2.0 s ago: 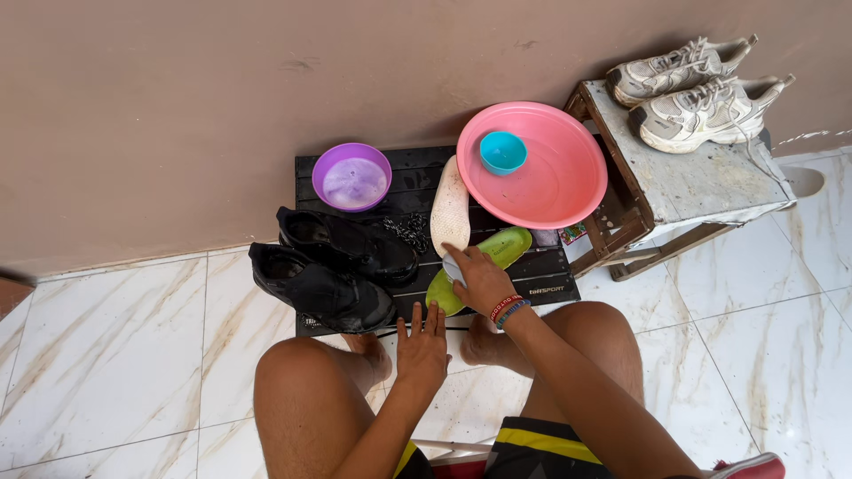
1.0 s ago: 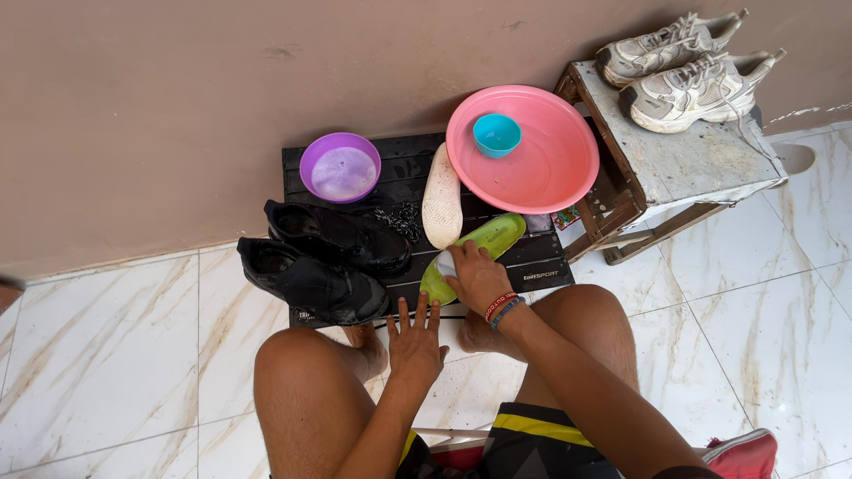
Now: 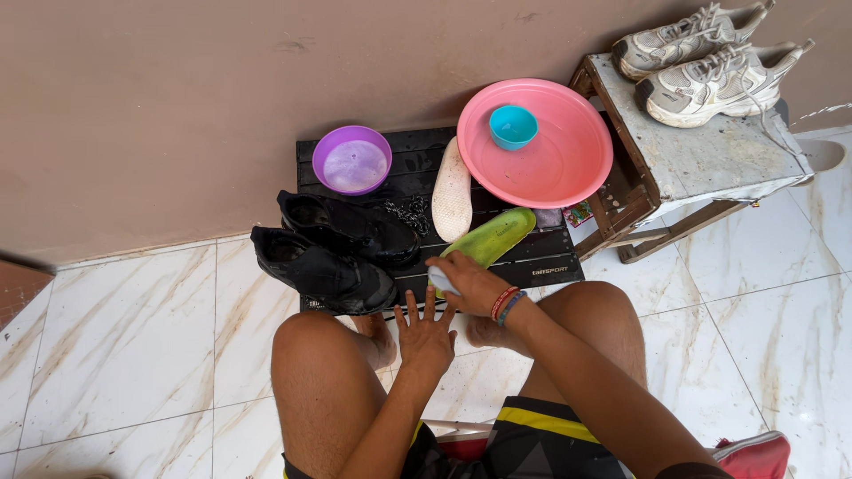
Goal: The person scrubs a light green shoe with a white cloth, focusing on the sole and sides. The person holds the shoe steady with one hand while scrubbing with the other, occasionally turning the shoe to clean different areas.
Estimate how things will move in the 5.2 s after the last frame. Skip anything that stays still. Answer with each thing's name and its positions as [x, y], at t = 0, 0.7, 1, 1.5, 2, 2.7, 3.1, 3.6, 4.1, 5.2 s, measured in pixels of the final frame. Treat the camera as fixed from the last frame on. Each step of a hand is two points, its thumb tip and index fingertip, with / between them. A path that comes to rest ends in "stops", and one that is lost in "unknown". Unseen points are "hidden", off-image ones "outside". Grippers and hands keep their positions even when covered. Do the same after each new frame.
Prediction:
small white scrubber: [441, 279] [461, 250] [442, 278] [444, 277] [448, 272] [464, 248] [461, 257] stops
right hand: [446, 294]/[430, 262] [461, 267]/[456, 232] [452, 294]/[436, 259] [459, 283]/[439, 259] [454, 291]/[446, 254] [469, 264]/[465, 230] [466, 275]/[457, 240] [467, 276]/[459, 241] [470, 273]/[461, 240] [465, 277]/[454, 238]

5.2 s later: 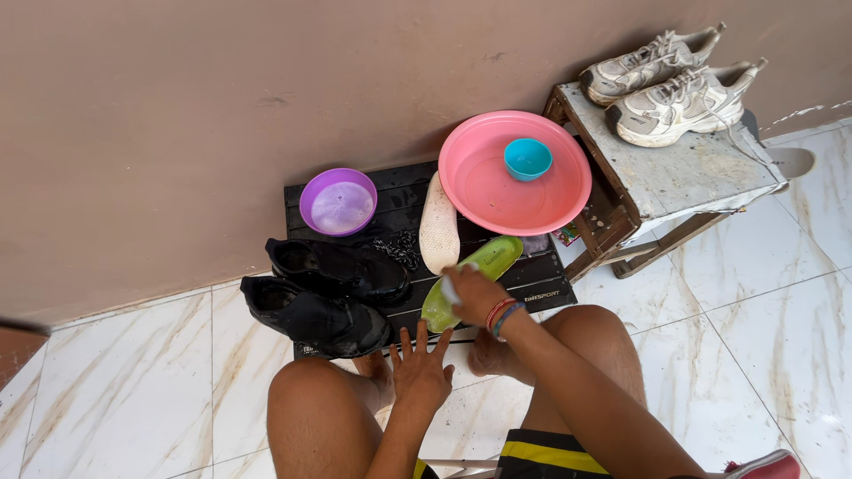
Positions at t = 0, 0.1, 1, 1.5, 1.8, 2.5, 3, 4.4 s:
small white scrubber: [450, 290] [441, 309] [455, 292] [440, 298] [444, 300] [473, 269] [471, 265] [474, 278]
left hand: [449, 367]/[448, 329] [450, 367]/[445, 329] [452, 358]/[442, 326] [459, 361]/[440, 323] [450, 350]/[442, 324] [444, 334]/[442, 325] [444, 328]/[444, 327] [445, 325]/[443, 326]
right hand: [456, 311]/[443, 273] [446, 331]/[427, 294] [453, 314]/[448, 273] [442, 319]/[437, 279] [443, 327]/[437, 281] [473, 283]/[480, 247] [472, 280]/[479, 244] [471, 296]/[474, 261]

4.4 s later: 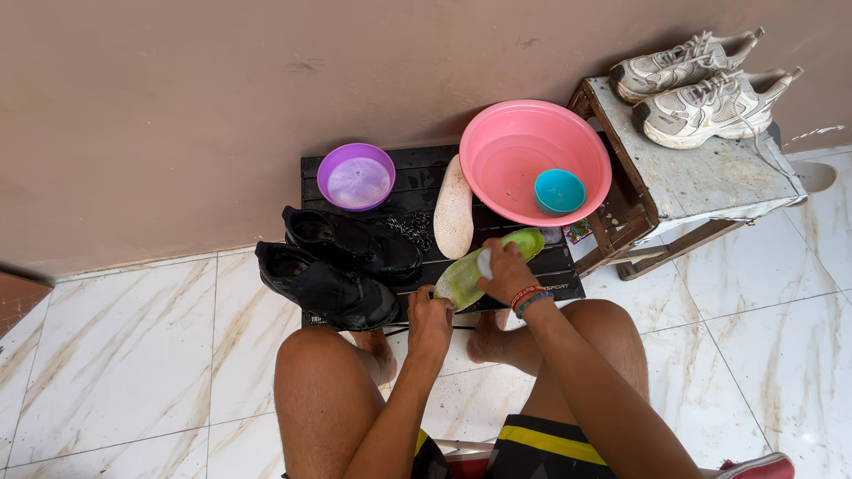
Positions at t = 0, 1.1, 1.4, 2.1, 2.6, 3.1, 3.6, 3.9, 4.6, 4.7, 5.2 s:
small white scrubber: [486, 263] [448, 278] [470, 271] [464, 270] [462, 272] [467, 270] [459, 268] [453, 289] [462, 264] [447, 284] [451, 278]
left hand: [453, 308]/[451, 309] [467, 335]/[450, 314] [461, 333]/[447, 312] [461, 339]/[448, 312] [453, 340]/[449, 311] [453, 339]/[450, 311] [452, 338]/[451, 309] [449, 340]/[450, 314] stops
right hand: [482, 281]/[487, 247] [444, 291]/[446, 260] [466, 289]/[475, 259] [459, 286]/[463, 255] [458, 288]/[460, 258] [462, 287]/[463, 259] [453, 283]/[453, 256] [449, 306]/[439, 275] [459, 278]/[453, 250] [444, 300]/[433, 270] [447, 293]/[440, 263]

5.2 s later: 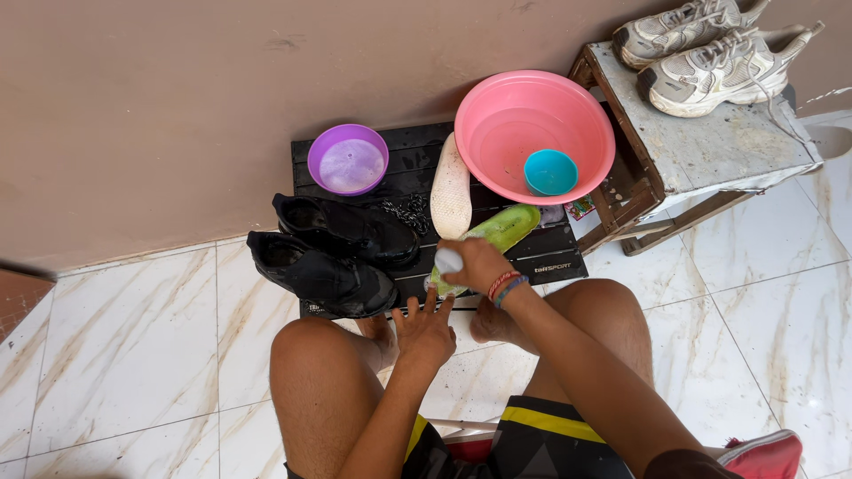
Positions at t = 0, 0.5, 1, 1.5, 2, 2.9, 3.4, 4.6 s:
small white scrubber: [449, 261] [453, 260] [449, 255] [450, 254] [458, 243] [476, 240] [473, 244] [462, 242]
right hand: [445, 276]/[437, 245] [450, 277]/[441, 246] [446, 271]/[440, 243] [447, 270]/[441, 242] [454, 257]/[449, 230] [470, 254]/[464, 226] [468, 260]/[461, 233] [458, 258]/[454, 229]

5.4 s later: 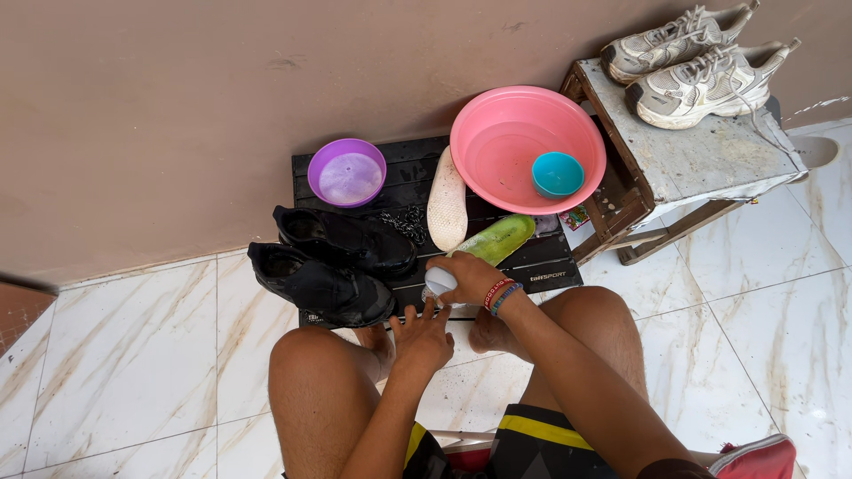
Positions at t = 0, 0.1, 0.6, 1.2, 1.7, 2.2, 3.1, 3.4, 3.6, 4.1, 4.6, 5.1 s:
small white scrubber: [441, 279] [450, 266] [453, 262] [469, 248] [470, 245] [464, 252] [444, 283] [476, 248] [454, 280] [457, 278] [456, 279] [460, 272]
left hand: [446, 333]/[447, 308] [446, 332]/[448, 306] [445, 333]/[447, 305] [446, 333]/[447, 305] [448, 333]/[447, 305] [447, 332]/[448, 304] [448, 333]/[446, 308] [448, 333]/[448, 306] [448, 334]/[447, 307] [449, 332]/[447, 305] [452, 331]/[448, 305] [456, 318]/[447, 301]
right hand: [439, 301]/[426, 267] [448, 284]/[440, 252] [451, 280]/[445, 249] [463, 265]/[465, 236] [464, 261]/[466, 230] [459, 268]/[461, 237] [441, 302]/[428, 266] [473, 264]/[471, 234] [450, 298]/[437, 263] [456, 296]/[443, 266] [456, 296]/[442, 264] [459, 289]/[449, 258]

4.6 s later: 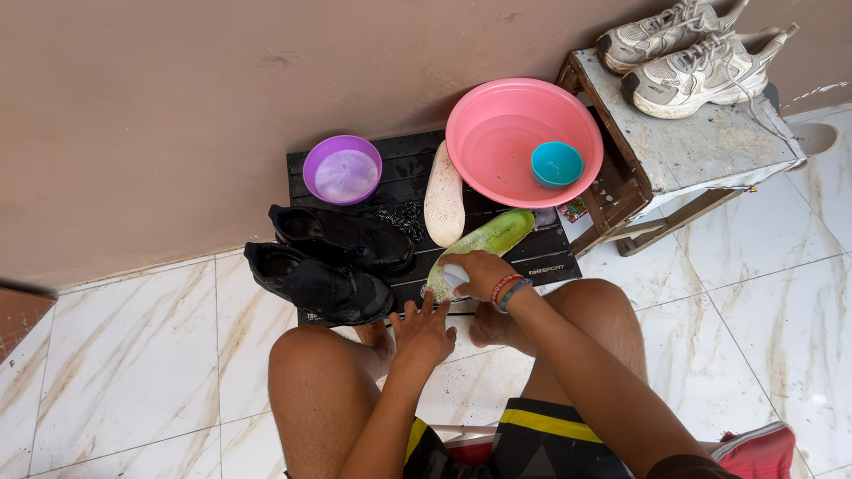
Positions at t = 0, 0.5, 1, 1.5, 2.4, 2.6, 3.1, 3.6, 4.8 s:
light green insole: [479, 247] [479, 246] [480, 249] [469, 264] [460, 255] stops
small white scrubber: [454, 275] [458, 268] [473, 249] [484, 240] [456, 258] [480, 229] [455, 251] [469, 259] [481, 253]
left hand: [451, 327]/[446, 301] [455, 314]/[446, 297] [453, 298]/[445, 293] [434, 310]/[428, 297] [461, 318]/[455, 292] [461, 317]/[455, 291] [461, 313]/[458, 289] [465, 320]/[454, 286] [458, 324]/[446, 290]
right hand: [455, 292]/[439, 261] [457, 285]/[446, 254] [468, 267]/[469, 236] [479, 256]/[481, 228] [468, 274]/[453, 246] [487, 245]/[483, 216] [449, 260]/[461, 254] [457, 269]/[468, 257] [473, 259]/[479, 248]

